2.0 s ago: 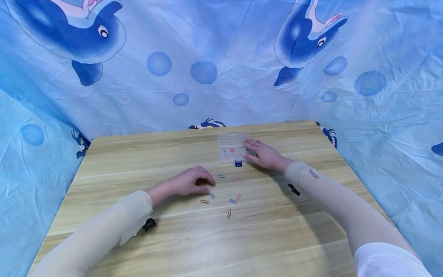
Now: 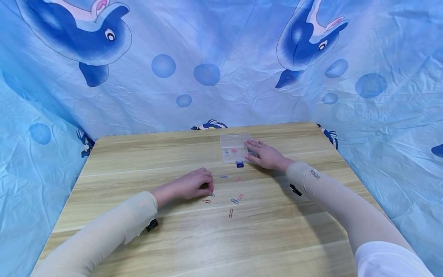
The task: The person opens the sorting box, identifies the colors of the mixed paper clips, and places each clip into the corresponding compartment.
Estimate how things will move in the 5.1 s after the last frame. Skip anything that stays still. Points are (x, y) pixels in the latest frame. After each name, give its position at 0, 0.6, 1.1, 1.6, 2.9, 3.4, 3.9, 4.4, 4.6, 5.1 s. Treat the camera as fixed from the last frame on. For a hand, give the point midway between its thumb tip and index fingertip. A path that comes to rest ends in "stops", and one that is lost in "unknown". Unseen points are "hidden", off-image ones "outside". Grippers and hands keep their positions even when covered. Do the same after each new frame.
blue paper clip: (212, 195) (214, 191) (220, 179) (228, 156) hidden hidden hidden hidden hidden hidden
left hand: (207, 194) (208, 192) (212, 181) (221, 157) (220, 152) (210, 173) (206, 192) (206, 201) stops

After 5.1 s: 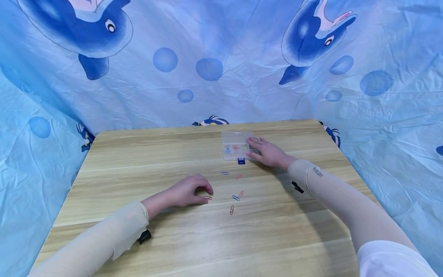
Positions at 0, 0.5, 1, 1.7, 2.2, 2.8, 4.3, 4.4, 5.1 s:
red paper clip: (208, 198) (209, 198) (207, 199) hidden hidden hidden (242, 148) stops
left hand: (206, 200) (205, 200) (203, 201) (205, 192) (218, 161) (236, 145) (228, 151) (225, 155) (219, 170)

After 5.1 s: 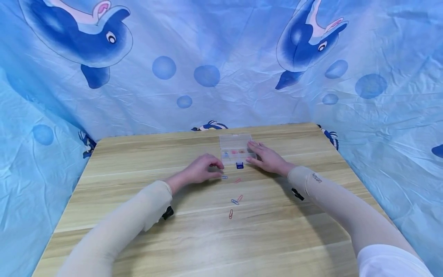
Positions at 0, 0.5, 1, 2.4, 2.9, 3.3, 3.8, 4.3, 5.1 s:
blue paper clip: (224, 178) (225, 177) (226, 179) (225, 153) (226, 150) hidden hidden hidden hidden
left hand: (218, 174) (221, 178) (220, 180) (219, 153) (222, 148) (221, 149) (219, 157) (221, 170) (235, 180)

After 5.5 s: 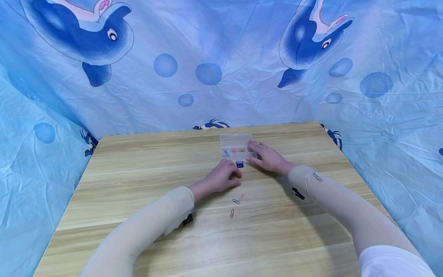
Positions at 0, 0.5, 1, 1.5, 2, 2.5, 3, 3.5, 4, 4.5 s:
pink paper clip: (240, 181) (240, 183) (239, 184) (239, 184) (238, 183) (234, 168) (236, 151) (236, 149) hidden hidden
left hand: (237, 182) (237, 184) (235, 184) (235, 184) (233, 185) (231, 170) (232, 152) (233, 149) (232, 149) (227, 166)

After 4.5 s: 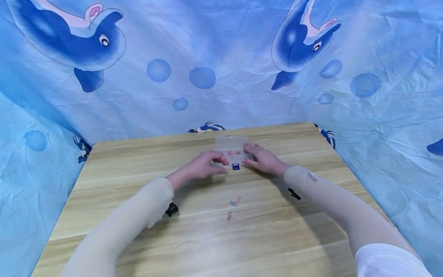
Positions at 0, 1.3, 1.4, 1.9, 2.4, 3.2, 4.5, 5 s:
blue paper clip: (233, 203) (233, 203) (233, 203) (233, 203) (231, 202) (223, 159) (220, 152) hidden
left hand: (223, 169) (228, 203) (227, 203) (226, 205) (223, 202) (216, 161) (214, 151) (214, 154)

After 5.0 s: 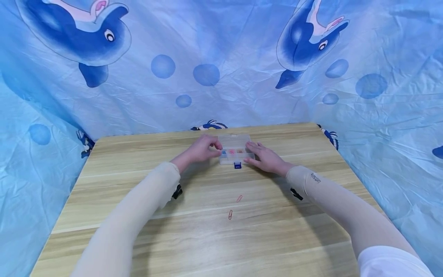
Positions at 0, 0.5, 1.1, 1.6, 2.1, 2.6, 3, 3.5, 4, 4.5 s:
red paper clip: (230, 215) (230, 215) (230, 215) (230, 215) (231, 213) (226, 206) (223, 199) stops
left hand: (217, 152) (217, 162) (221, 181) (225, 199) (228, 211) (224, 209) (220, 202) stops

